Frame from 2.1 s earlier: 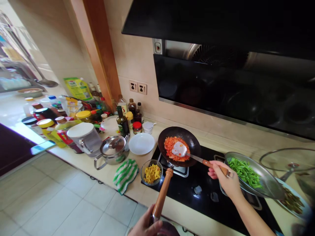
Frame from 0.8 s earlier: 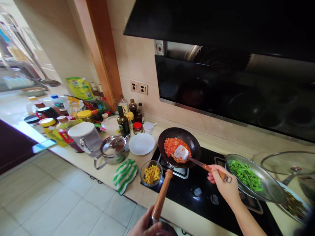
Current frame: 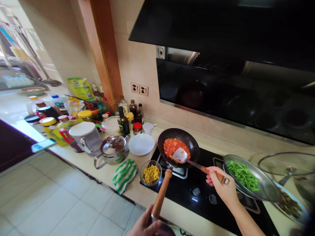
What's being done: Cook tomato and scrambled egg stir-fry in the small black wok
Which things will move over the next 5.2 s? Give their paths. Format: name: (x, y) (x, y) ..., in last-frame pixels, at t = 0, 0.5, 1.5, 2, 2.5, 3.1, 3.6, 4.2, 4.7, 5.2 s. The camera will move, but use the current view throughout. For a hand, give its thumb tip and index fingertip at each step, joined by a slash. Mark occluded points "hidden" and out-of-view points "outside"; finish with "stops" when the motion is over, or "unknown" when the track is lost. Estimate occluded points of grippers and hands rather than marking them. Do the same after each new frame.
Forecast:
metal spatula with wooden handle: (198, 166) (200, 163) (195, 165) (196, 168) (197, 162) (194, 158) (191, 154) (189, 157) (191, 148) (185, 165)
left hand: (159, 221)/(160, 206) (159, 221)/(160, 205) (158, 222)/(158, 207) (159, 223)/(159, 206) (159, 222)/(159, 205) (159, 222)/(159, 207) (170, 171)/(171, 171) (161, 227)/(160, 207) stops
right hand: (210, 169)/(208, 169) (211, 167)/(209, 166) (207, 178)/(204, 174) (210, 178)/(206, 176) (207, 165)/(205, 165) (205, 159)/(203, 158) (201, 155)/(200, 155) (196, 165)/(191, 166) (199, 147)/(196, 147) (198, 180)/(189, 182)

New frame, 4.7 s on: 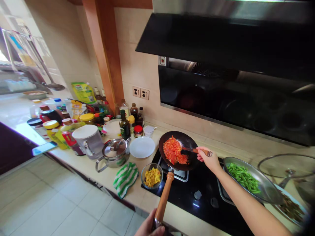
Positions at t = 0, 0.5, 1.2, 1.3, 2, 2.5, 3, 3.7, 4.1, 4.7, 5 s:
metal spatula with wooden handle: (192, 150) (187, 166) (199, 149) (192, 147) (194, 159) (188, 155) (195, 151) (188, 149) (195, 176) (196, 147) (187, 144)
right hand: (200, 149)/(197, 149) (199, 182)/(191, 183) (203, 142)/(201, 145) (199, 144)/(196, 146) (201, 170)/(197, 170) (197, 166)/(192, 166) (203, 159)/(198, 159) (191, 159)/(187, 158) (211, 199)/(204, 201) (202, 140)/(199, 143) (190, 153)/(187, 152)

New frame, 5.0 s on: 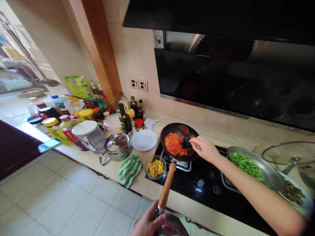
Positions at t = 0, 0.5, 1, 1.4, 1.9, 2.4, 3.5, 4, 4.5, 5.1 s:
metal spatula with wooden handle: (190, 136) (196, 170) (199, 139) (191, 152) (206, 157) (200, 152) (201, 162) (210, 161) (206, 158) (198, 157)
small clear glass bowl: (156, 168) (156, 168) (156, 168) (156, 168) (156, 168) (156, 168) (147, 177) (172, 140) (176, 137) (178, 139)
left hand: (165, 214)/(166, 201) (166, 213)/(167, 200) (165, 214)/(166, 201) (165, 213)/(165, 201) (164, 212)/(164, 201) (161, 206)/(164, 204) (144, 185)/(140, 177) (167, 142)/(163, 132) (173, 135)/(172, 129) (173, 135)/(173, 132)
right hand: (193, 145)/(190, 144) (209, 186)/(203, 189) (206, 134)/(202, 136) (204, 158)/(201, 157) (213, 156)/(211, 156) (213, 156)/(210, 156) (210, 176)/(206, 171) (221, 182)/(219, 173) (220, 179)/(220, 168) (216, 174)/(208, 165)

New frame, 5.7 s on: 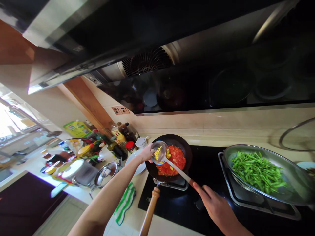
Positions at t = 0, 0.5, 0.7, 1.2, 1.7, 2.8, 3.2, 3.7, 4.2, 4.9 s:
metal spatula with wooden handle: (181, 172) (178, 171) (180, 170) (190, 172) (185, 172) (182, 159) (183, 158) (186, 161) (177, 161) (201, 169)
small clear glass bowl: (159, 153) (158, 152) (158, 150) (156, 143) (156, 143) (158, 140) (159, 138) (155, 138) (156, 139) (151, 141)
left hand: (155, 151)/(156, 143) (153, 152)/(155, 144) (154, 150)/(155, 142) (151, 144)/(148, 135) (149, 145)/(146, 135) (151, 143)/(146, 134) (151, 142)/(146, 132) (150, 143)/(143, 133) (151, 144)/(144, 135) (146, 145)/(140, 138)
right hand: (209, 195)/(194, 182) (203, 192)/(190, 182) (208, 191)/(192, 180) (208, 198)/(203, 184) (197, 192)/(192, 182) (201, 177)/(195, 169) (199, 174)/(193, 166) (203, 183)/(198, 171) (189, 180)/(185, 173) (223, 189)/(217, 179)

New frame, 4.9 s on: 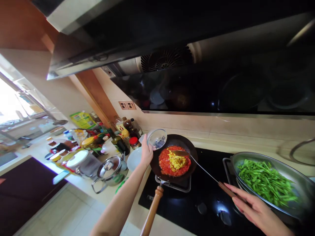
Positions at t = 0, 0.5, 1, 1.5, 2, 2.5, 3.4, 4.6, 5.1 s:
metal spatula with wooden handle: (207, 172) (193, 172) hidden hidden hidden hidden hidden (127, 177) (185, 177)
small clear glass bowl: (157, 139) (140, 153) (78, 226) outside (14, 216) (42, 198) (52, 201) hidden (124, 210)
clear water pitcher with white lid: (85, 164) (85, 164) (85, 164) (85, 164) (82, 164) (41, 211) (45, 209) (82, 167) (82, 167)
left hand: (151, 143)/(146, 135) (139, 163)/(135, 157) outside/(71, 234) outside outside/(1, 225) (30, 204)/(39, 197) (44, 204)/(56, 195) unknown
right hand: (230, 196)/(223, 184) (211, 195)/(206, 183) unknown

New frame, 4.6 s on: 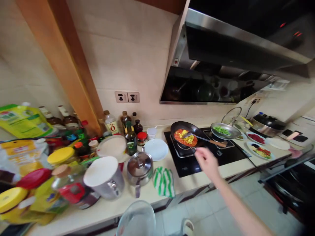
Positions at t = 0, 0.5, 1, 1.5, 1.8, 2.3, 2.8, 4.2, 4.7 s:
metal spatula with wooden handle: (203, 139) (205, 140) (211, 141) (203, 126) (205, 130) (214, 124) (205, 124) (216, 138) (212, 132)
small clear glass bowl: hidden (187, 176) (187, 174) (186, 172) (190, 172) (191, 170) (188, 172) (186, 170) (185, 171)
right hand: (198, 154)/(197, 151) (220, 148)/(213, 143) (224, 147)/(221, 149) (210, 122)/(206, 124) (212, 133)/(208, 135) (217, 126)/(214, 127) (211, 128)/(207, 128) (227, 143)/(229, 145) (223, 138)/(223, 142)

